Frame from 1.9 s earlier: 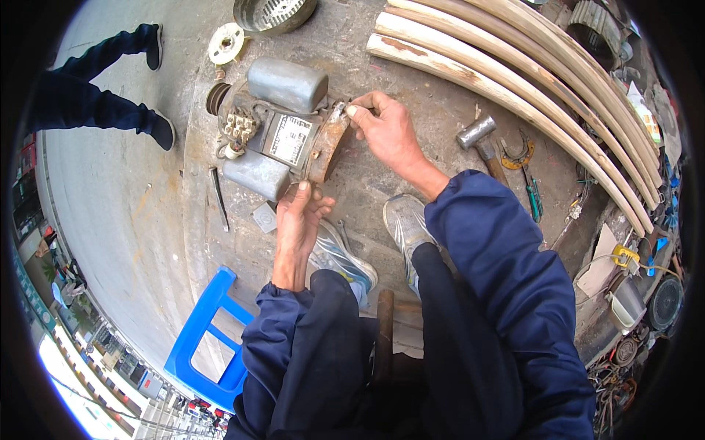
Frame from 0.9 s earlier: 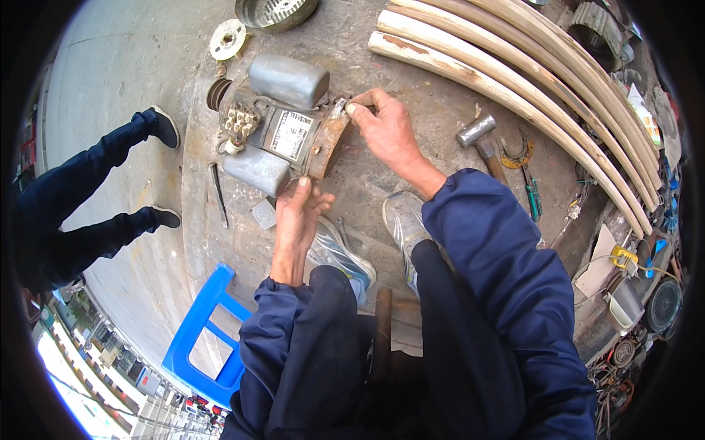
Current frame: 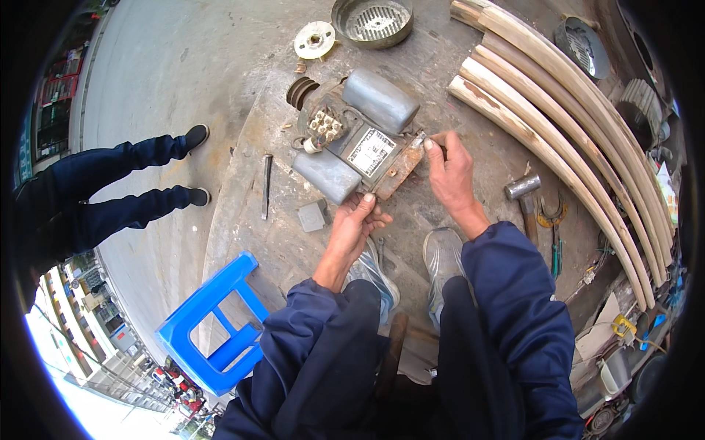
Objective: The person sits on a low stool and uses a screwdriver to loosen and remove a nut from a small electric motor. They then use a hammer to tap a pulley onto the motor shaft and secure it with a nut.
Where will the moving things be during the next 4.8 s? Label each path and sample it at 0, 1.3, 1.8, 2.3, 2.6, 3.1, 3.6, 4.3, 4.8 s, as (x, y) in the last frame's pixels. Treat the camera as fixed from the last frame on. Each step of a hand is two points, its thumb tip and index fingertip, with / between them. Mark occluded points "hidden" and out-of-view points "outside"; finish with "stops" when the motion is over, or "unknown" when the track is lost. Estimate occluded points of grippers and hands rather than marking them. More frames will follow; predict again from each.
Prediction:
small metal nut: (425, 140) (426, 141) (426, 140) (424, 140) (426, 138) (431, 138) (432, 136) (429, 231) (382, 214)
left hand: (369, 194)/(375, 199) (369, 193)/(376, 199) (369, 193)/(376, 200) (368, 193)/(374, 199) (368, 192)/(375, 200) (365, 214)/(372, 223) (357, 198)/(350, 196) (352, 200)/(351, 199) (372, 204)/(374, 205)
right hand: (430, 143)/(434, 141) (433, 143)/(435, 141) (432, 142)/(434, 140) (430, 145)/(435, 144) (430, 142)/(435, 140) (434, 137)/(437, 137) (435, 137)/(439, 136) (431, 234)/(430, 229) (388, 219)/(393, 211)

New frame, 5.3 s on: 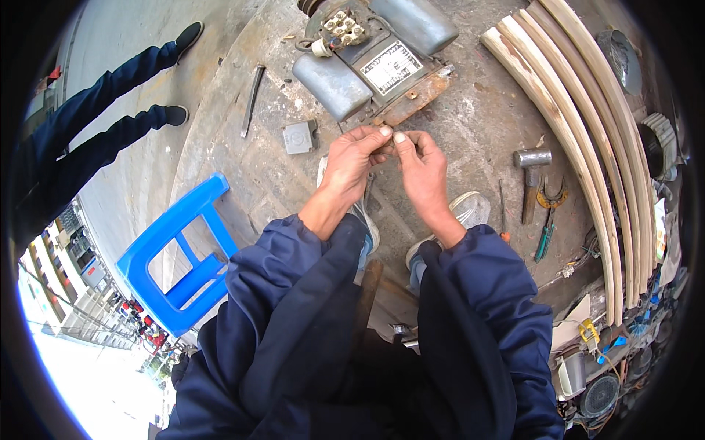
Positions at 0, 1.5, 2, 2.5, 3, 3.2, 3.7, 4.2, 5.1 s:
small metal nut: (392, 134) (380, 132) (377, 132) (377, 131) (373, 133) hidden hidden hidden hidden
left hand: (384, 129)/(385, 135) (370, 135)/(373, 129) stops
right hand: (399, 136)/(398, 141) (387, 128)/(384, 137) (385, 129)/(382, 134) (387, 128)/(382, 133) (384, 129)/(376, 137) stops

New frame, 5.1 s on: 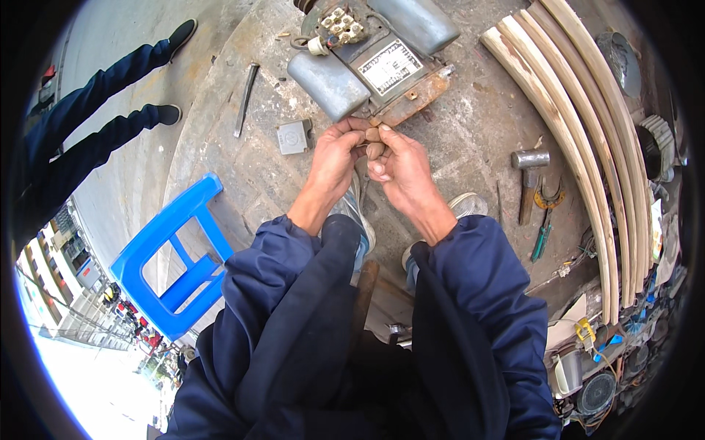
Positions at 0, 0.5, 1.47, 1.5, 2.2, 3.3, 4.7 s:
small electric motor with two grey capacitor covers: (377, 56) (377, 56) (377, 56) (377, 56) (377, 56) (375, 57) (357, 35)
left hand: (363, 133)/(372, 127) (365, 134)/(374, 129) (344, 148)/(351, 141) (345, 146)/(351, 139) (356, 115)/(356, 103) (359, 121)/(374, 111) (314, 19)/(340, 39)
right hand: (384, 127)/(369, 137) (384, 128)/(368, 137) (385, 127)/(370, 135) (385, 127)/(370, 135) (390, 147)/(381, 157) (457, 73)/(449, 79) (418, 87)/(410, 84)

